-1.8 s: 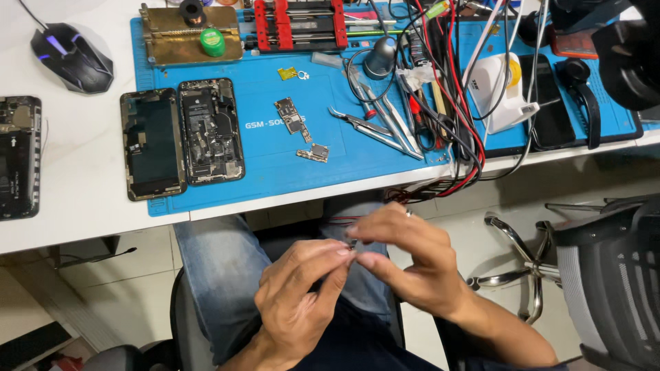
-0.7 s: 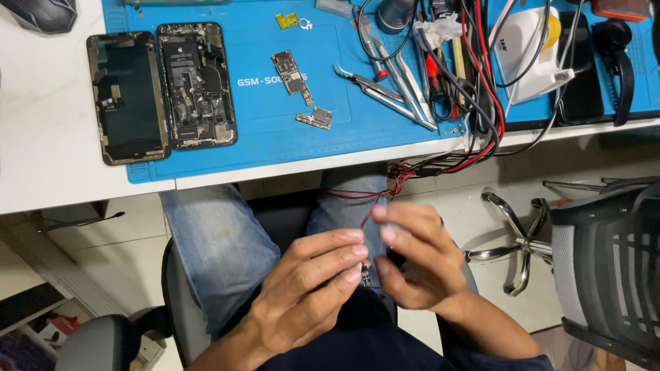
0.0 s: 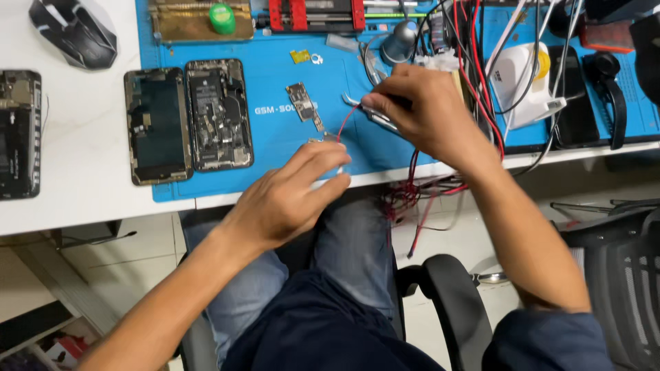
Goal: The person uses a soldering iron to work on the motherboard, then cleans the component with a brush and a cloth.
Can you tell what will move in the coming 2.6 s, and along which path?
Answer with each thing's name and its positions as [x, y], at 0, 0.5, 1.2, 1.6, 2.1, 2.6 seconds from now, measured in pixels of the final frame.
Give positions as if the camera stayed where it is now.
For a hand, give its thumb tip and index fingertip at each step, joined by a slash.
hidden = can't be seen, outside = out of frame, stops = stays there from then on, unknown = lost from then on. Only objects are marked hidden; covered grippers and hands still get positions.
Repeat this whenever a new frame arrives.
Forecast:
red and black power cable bundle: [404, 191] [394, 176] [389, 180] [384, 181] stops
larger phone logic board: [303, 104] [303, 104] [303, 104] [303, 104] [303, 104] [270, 93]
smaller phone logic board: [325, 139] [325, 139] [320, 143] [322, 147] [319, 119] hidden
left hand: [337, 188]/[347, 175] [333, 158]/[340, 164] [328, 162]/[338, 163] [330, 162]/[334, 167] stops
right hand: [367, 106]/[379, 110] [366, 117]/[371, 116] [329, 144]/[336, 132] [335, 156]/[326, 133] [330, 132]/[323, 103] [292, 125]/[284, 111]

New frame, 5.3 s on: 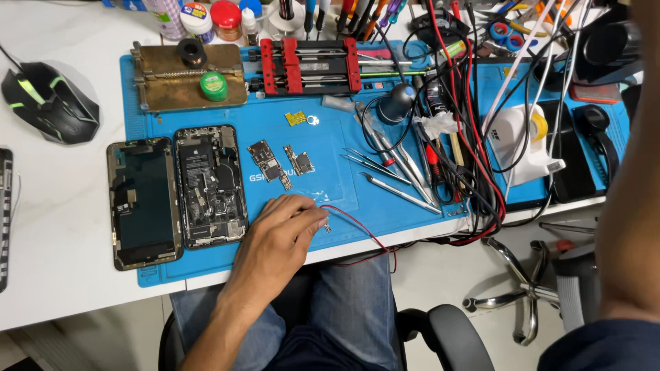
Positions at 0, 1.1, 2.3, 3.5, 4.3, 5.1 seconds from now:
red and black power cable bundle: [376, 242] [354, 233] [352, 260] [366, 255] [367, 230] [375, 240]
green-handled soldering iron: hidden [226, 73] [360, 216] [341, 171] [400, 178] [360, 185]
small green solder paste jar: [214, 89] [214, 89] [332, 225] [300, 171] [329, 149] [329, 149]
green jar lid: [212, 82] [212, 82] [332, 220] hidden [345, 159] [343, 163]
left hand: [323, 230]/[328, 221] [314, 226]/[315, 232] [332, 241]/[323, 223] [305, 226]/[321, 218] [324, 227]/[321, 223] [325, 234]/[322, 221]

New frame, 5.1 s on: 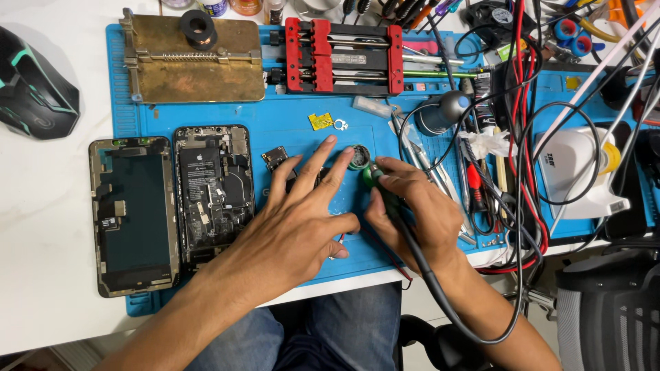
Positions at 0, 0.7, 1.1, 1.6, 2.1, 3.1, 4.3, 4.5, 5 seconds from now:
red and black power cable bundle: [402, 273] [406, 274] [406, 276] [396, 265] [381, 249] [376, 240] stops
green-handled soldering iron: [394, 211] [398, 208] [399, 208] [496, 248] [417, 341] [362, 309] stops
left hand: [344, 258]/[342, 244] [345, 262]/[346, 246] [344, 262]/[346, 246] [358, 265]/[351, 247] [347, 252]/[350, 244] [322, 234]/[340, 232] [336, 229]/[338, 232] stops
right hand: [373, 197]/[385, 190] [371, 193]/[380, 188] [371, 194]/[379, 188] [498, 250]/[492, 236] [391, 333]/[401, 317] [347, 314]/[363, 301] stops

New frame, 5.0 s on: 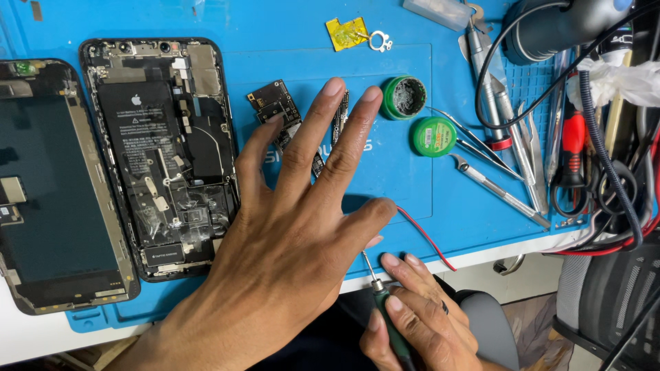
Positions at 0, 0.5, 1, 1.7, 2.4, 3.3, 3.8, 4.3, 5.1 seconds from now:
red and black power cable bundle: [425, 235] [424, 235] [425, 234] [426, 234] [404, 207] outside outside outside [488, 134]
green-handled soldering iron: [392, 314] [391, 314] [391, 314] [420, 322] [473, 298] outside outside outside [431, 260]
left hand: [370, 215]/[369, 222] [363, 215]/[370, 223] [359, 214]/[369, 224] [354, 220]/[369, 223] [307, 236]/[393, 229] outside unknown
right hand: [373, 318]/[395, 308] [373, 319]/[395, 308] [375, 319]/[395, 307] [412, 330]/[422, 313] [448, 281]/[466, 262] outside unknown

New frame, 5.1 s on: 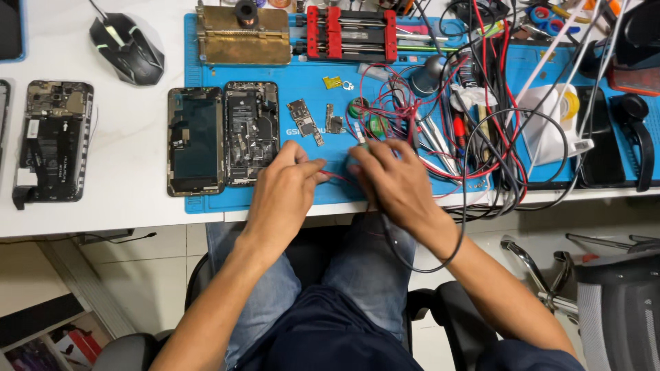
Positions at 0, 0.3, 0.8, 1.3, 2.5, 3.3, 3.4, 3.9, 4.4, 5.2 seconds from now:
red and black power cable bundle: [392, 118] [402, 121] [390, 143] stops
green-handled soldering iron: [371, 180] [413, 175] [404, 243] [516, 273] [460, 126] [344, 4] outside outside outside [361, 5]
red and black board holder: [351, 35] [351, 35] [351, 35] [351, 35] [351, 35] [327, 17] outside outside outside [345, 13]
left hand: [326, 178]/[327, 172] [335, 179]/[330, 160] [285, 249]/[301, 236] [305, 341]/[336, 325] [283, 34]/[284, 29] [249, 24]/[253, 23] [257, 27]/[259, 26] [298, 40]/[308, 41] [284, 31]/[304, 34] outside
right hand: [358, 167]/[354, 155] [394, 162]/[393, 145] [376, 232]/[377, 217] [497, 298]/[493, 257] [418, 122]/[413, 111] [336, 59]/outside [340, 41]/outside [361, 31]/outside [367, 46]/outside [347, 60]/[340, 3]

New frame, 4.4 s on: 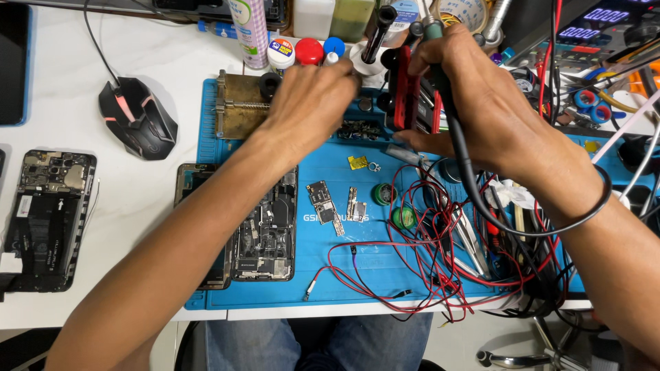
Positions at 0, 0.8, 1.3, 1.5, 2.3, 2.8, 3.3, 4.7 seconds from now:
green-handled soldering iron: [443, 82] [405, 101] [372, 111] [506, 280] outside outside outside outside
red and black board holder: [415, 93] [385, 104] [354, 109] [392, 137] stops
thin piece of solder wire: hidden [290, 96] [265, 239] [289, 315] outside outside outside outside
left hand: [312, 101]/[333, 105] [237, 96]/[245, 105] [222, 248]/[222, 243] outside outside outside outside outside
right hand: [407, 142]/[420, 73] [381, 151]/[382, 98] [359, 146]/[364, 109] [476, 271]/[449, 230] outside outside outside outside

